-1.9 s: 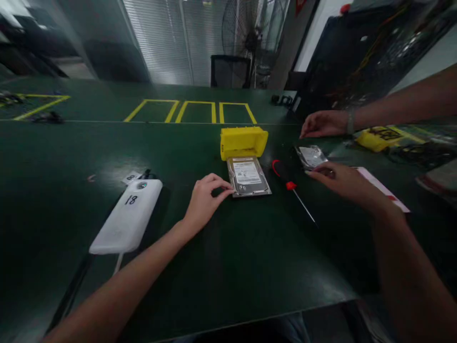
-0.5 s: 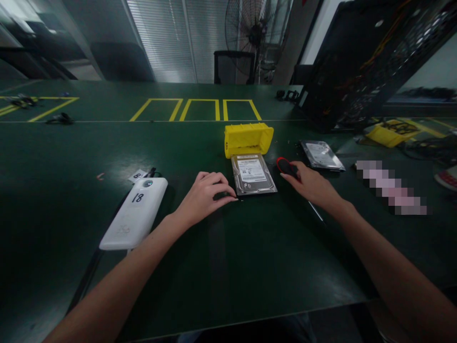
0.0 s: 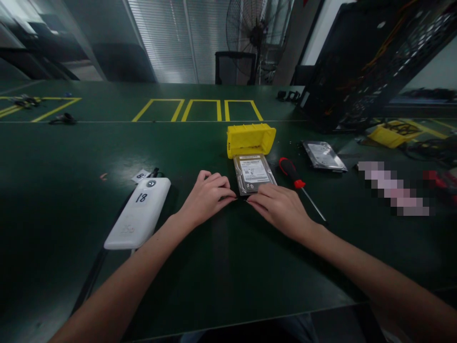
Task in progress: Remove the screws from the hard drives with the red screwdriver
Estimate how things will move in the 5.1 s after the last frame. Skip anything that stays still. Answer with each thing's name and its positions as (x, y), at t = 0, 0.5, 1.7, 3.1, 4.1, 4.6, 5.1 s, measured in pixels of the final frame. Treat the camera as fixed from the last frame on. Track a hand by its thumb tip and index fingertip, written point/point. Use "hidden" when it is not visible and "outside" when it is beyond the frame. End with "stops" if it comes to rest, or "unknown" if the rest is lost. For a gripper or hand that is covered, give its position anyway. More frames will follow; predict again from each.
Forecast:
red and black screwdriver: (296, 180) (296, 180) (296, 180) (296, 180) (297, 177) (303, 139) (267, 136)
right hand: (253, 204)/(250, 203) (247, 204)/(245, 203) (246, 197)/(242, 195) (256, 192)/(250, 191) (288, 175)/(293, 167) (300, 131)/(294, 118) (258, 146)/(276, 99)

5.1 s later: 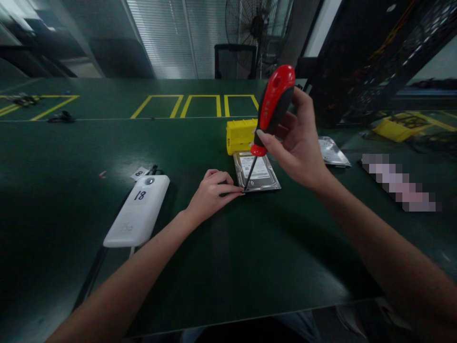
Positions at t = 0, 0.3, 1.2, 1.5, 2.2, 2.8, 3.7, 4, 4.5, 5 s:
red and black screwdriver: (266, 127) (265, 129) (261, 130) (262, 130) (260, 130) (259, 131) (248, 129) (237, 133) (250, 136) (255, 132)
left hand: (240, 193)/(242, 190) (240, 193)/(241, 190) (240, 193)/(240, 188) (240, 194)/(240, 189) (241, 193)/(240, 188) (247, 195)/(242, 189) (247, 197)/(244, 190) (245, 197)/(242, 191) (245, 197)/(242, 192) (250, 195)/(245, 193)
right hand: (257, 139)/(276, 88) (256, 142)/(275, 91) (258, 143)/(273, 96) (258, 143)/(274, 95) (255, 144)/(272, 95) (251, 147)/(257, 100) (235, 151)/(233, 65) (242, 99)/(218, 81) (231, 110)/(251, 89) (228, 110)/(235, 93)

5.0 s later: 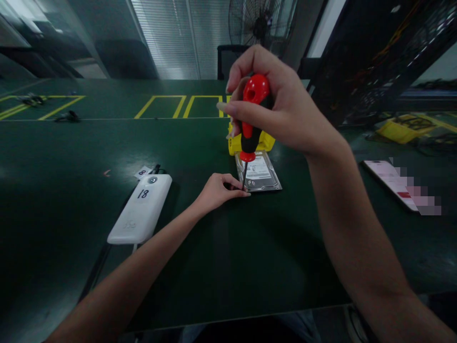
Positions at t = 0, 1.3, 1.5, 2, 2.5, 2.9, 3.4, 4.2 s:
right hand: (227, 111)/(234, 95) (231, 106)/(228, 94) (241, 95)/(231, 92) (227, 112)/(243, 99) (227, 104)/(239, 103) (237, 87)/(233, 95) (229, 90)/(227, 96) (224, 106)/(224, 101)

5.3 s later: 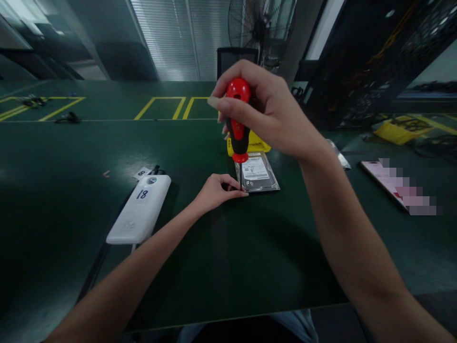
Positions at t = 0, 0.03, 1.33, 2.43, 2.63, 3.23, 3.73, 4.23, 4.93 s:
red and black screwdriver: (239, 135) (239, 135) (236, 136) (244, 135) (246, 135) (248, 133) (249, 133) (254, 134) (250, 135)
right hand: (219, 104)/(215, 104) (220, 102)/(215, 104) (211, 115)/(217, 108) (224, 109)/(242, 99) (219, 108)/(237, 101) (237, 80)/(230, 89) (243, 86)/(226, 90) (230, 106)/(245, 105) (237, 86)/(241, 110)

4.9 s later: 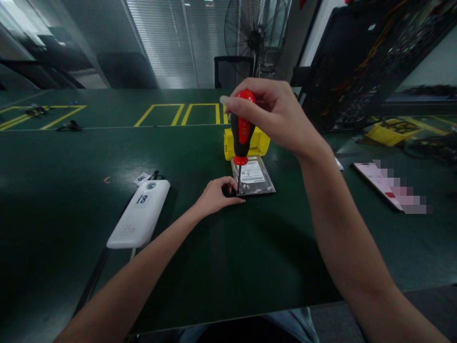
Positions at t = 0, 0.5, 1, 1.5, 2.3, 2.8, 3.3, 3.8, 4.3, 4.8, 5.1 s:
right hand: (228, 101)/(233, 120) (224, 100)/(229, 116) (228, 99)/(239, 111) (241, 67)/(243, 93) (228, 81)/(219, 82) (215, 96)/(218, 92) (228, 78)/(219, 92) (229, 85)/(232, 98) (240, 80)/(228, 99) (235, 79)/(226, 96) (237, 83)/(227, 97)

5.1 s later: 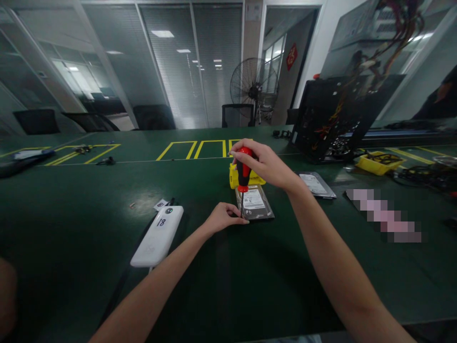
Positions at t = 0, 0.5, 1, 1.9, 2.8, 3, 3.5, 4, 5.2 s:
right hand: (236, 154)/(231, 157) (237, 155)/(232, 158) (239, 156)/(234, 155) (238, 160)/(236, 161) (238, 164)/(235, 157) (239, 163)/(234, 156) (240, 163)/(235, 149) (237, 161)/(236, 153) (235, 164)/(233, 153)

